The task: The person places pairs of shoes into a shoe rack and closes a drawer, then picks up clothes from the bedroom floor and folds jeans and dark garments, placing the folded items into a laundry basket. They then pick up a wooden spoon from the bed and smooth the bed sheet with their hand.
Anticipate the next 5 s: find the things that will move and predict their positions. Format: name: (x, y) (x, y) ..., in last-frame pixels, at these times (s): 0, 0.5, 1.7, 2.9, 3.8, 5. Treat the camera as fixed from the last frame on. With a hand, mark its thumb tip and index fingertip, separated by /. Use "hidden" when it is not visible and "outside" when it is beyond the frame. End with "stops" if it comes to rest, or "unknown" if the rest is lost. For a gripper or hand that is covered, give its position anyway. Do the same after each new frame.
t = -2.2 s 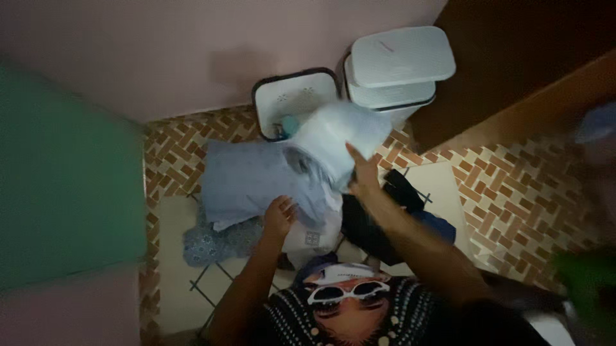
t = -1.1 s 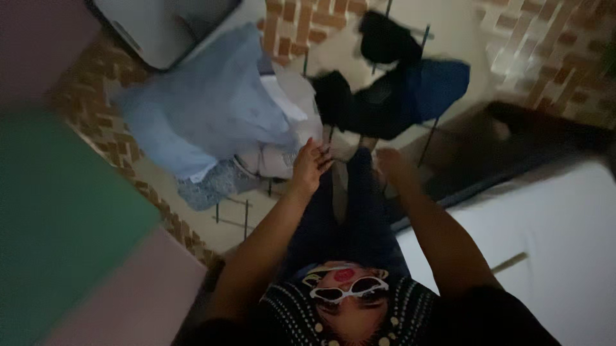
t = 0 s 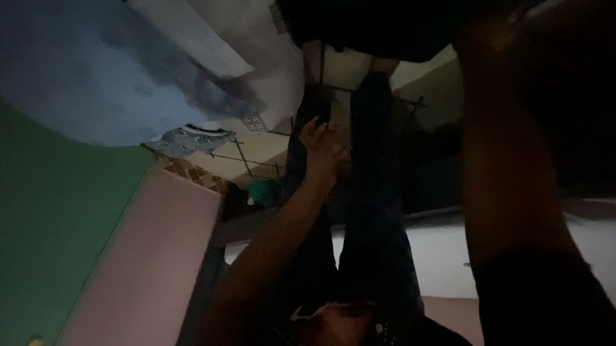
left hand: (333, 135)/(326, 120) (326, 127)/(327, 113) outside unknown
right hand: (473, 29)/(486, 11) (538, 13)/outside unknown

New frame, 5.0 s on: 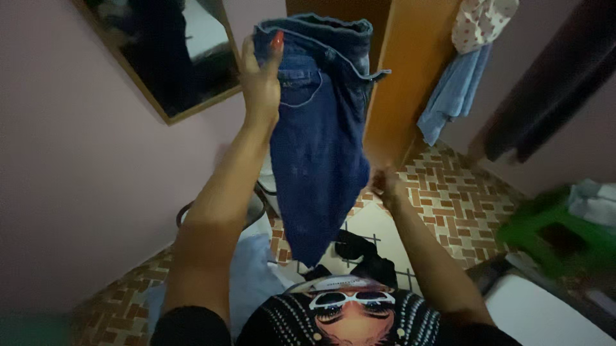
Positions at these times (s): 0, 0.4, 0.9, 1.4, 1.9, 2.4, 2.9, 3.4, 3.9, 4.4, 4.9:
dark blue jeans: (318, 139) (318, 151) (309, 135) (343, 146) (362, 216) (351, 197) (383, 208) (365, 188) (323, 190) (301, 180) (301, 193)
left hand: (277, 41)/(260, 35) (278, 54)/(275, 38) (244, 54)/(245, 43) (285, 10)/(245, 2) (310, 174)/(306, 185) (319, 150)/(321, 149) (338, 177)/(328, 166) (360, 161)/(367, 148) (349, 149)/(340, 148) (283, 182)/(294, 182) (307, 203)/(303, 194)
right hand: (384, 166)/(379, 167) (370, 157)/(353, 152) (387, 156)/(391, 152) (361, 193)/(356, 194) (361, 196)/(355, 198) (376, 189)/(370, 191) (389, 177)/(382, 178) (414, 159)/(407, 157) (374, 142)/(346, 157) (309, 148)/(302, 155) (282, 164)/(292, 163)

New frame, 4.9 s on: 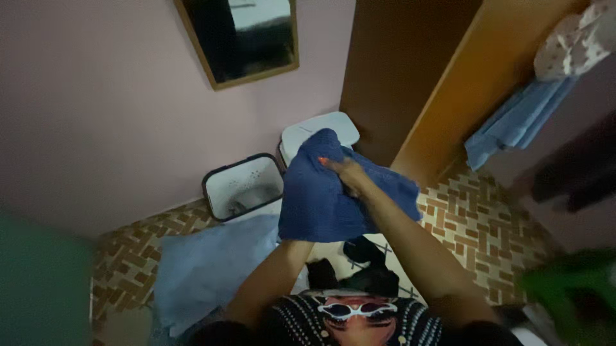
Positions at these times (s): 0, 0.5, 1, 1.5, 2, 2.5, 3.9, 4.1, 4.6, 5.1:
dark blue jeans: (332, 192) (344, 166) (322, 181) (323, 188) (320, 229) (260, 196) (251, 202) stops
left hand: (336, 204)/(334, 194) (349, 193)/(341, 176) (326, 194)/(318, 173) (333, 168)/(321, 148) (307, 222)/(312, 222) (235, 266)/(245, 267) (310, 242)/(323, 247) (314, 256)/(326, 261) (322, 287)/(333, 296) (328, 300)/(340, 309)
right hand: (323, 161)/(332, 162) (325, 175)/(337, 165) (339, 163)/(336, 154) (345, 190)/(356, 182) (330, 224)/(328, 226) (271, 185)/(268, 186) (392, 271)/(388, 271) (377, 293)/(370, 295) (368, 292)/(366, 296) (360, 287)/(363, 291)

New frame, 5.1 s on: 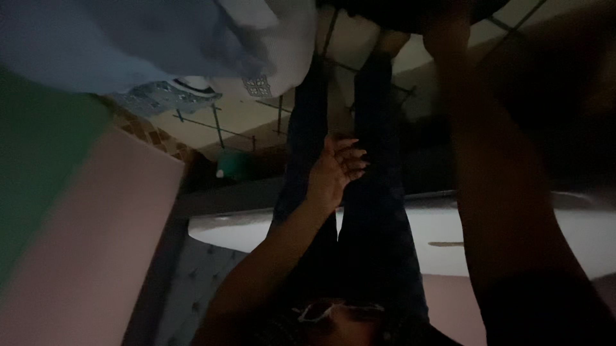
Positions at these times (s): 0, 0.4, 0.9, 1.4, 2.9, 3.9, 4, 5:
black denim shorts: (395, 12) (395, 12) (386, 2) (369, 22) hidden hidden hidden hidden
left hand: (329, 139)/(356, 140) (319, 135)/(342, 139) (335, 137)/(350, 142) (318, 143)/(332, 147) unknown
right hand: (435, 12)/(442, 5) (390, 15)/outside (372, 30)/(390, 8) (353, 32)/(371, 9) unknown

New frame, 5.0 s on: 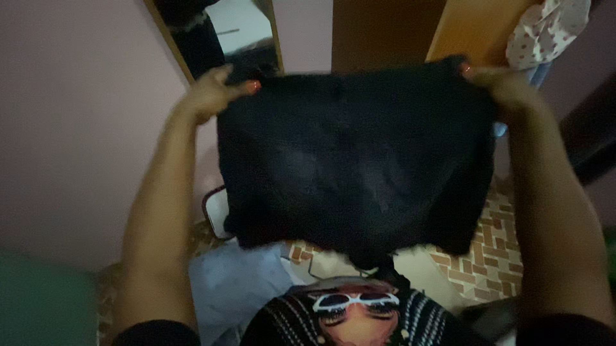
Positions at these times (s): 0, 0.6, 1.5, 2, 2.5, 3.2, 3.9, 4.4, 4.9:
black denim shorts: (354, 161) (360, 66) (331, 148) (348, 147) (349, 172) (333, 178) (348, 175) (312, 181) (336, 177)
left hand: (255, 88)/(228, 64) (355, 74)/(332, 53) (312, 50)/(305, 45) (307, 102)/(300, 90) (331, 143)/(327, 111) (345, 139)/(344, 114) (318, 187)/(326, 176) (310, 176)/(316, 162) (297, 177)/(295, 171)
right hand: (474, 72)/(471, 82) (335, 109)/(348, 75) (376, 116)/(380, 110) (395, 102)/(396, 102) (403, 129)/(411, 118) (353, 167)/(366, 132) (361, 152)/(359, 159) (336, 172)/(352, 158) (349, 169)/(349, 171)

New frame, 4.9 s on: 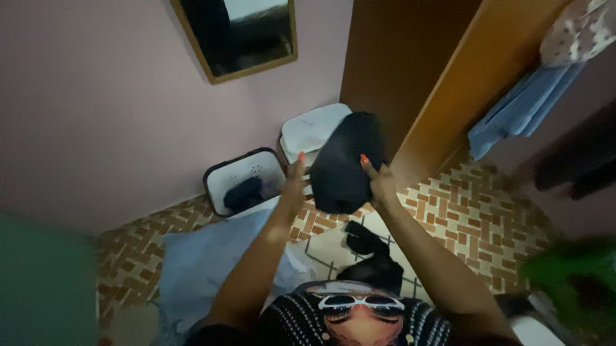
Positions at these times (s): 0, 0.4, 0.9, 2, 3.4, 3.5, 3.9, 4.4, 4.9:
black denim shorts: (346, 165) (332, 153) (317, 264) (264, 183) stops
long black garment: (373, 256) (373, 256) (373, 256) (373, 256) (357, 271) (355, 272) (355, 267) (333, 240) (339, 224)
left hand: (307, 163)/(304, 156) (319, 187)/(304, 175) (283, 245)/(276, 248) (278, 224)/(276, 231) (325, 291)/(326, 296) (326, 292)/(326, 298) (321, 296)/(324, 303) (320, 268)/(311, 255) (328, 228)/(315, 222)
right hand: (364, 160)/(363, 162) (344, 159)/(341, 154) (298, 242)/(297, 246) (341, 220)/(338, 219) (364, 293)/(366, 288) (361, 295)/(364, 288) (359, 285)/(362, 278) (343, 282)/(344, 285) (375, 211)/(375, 211)

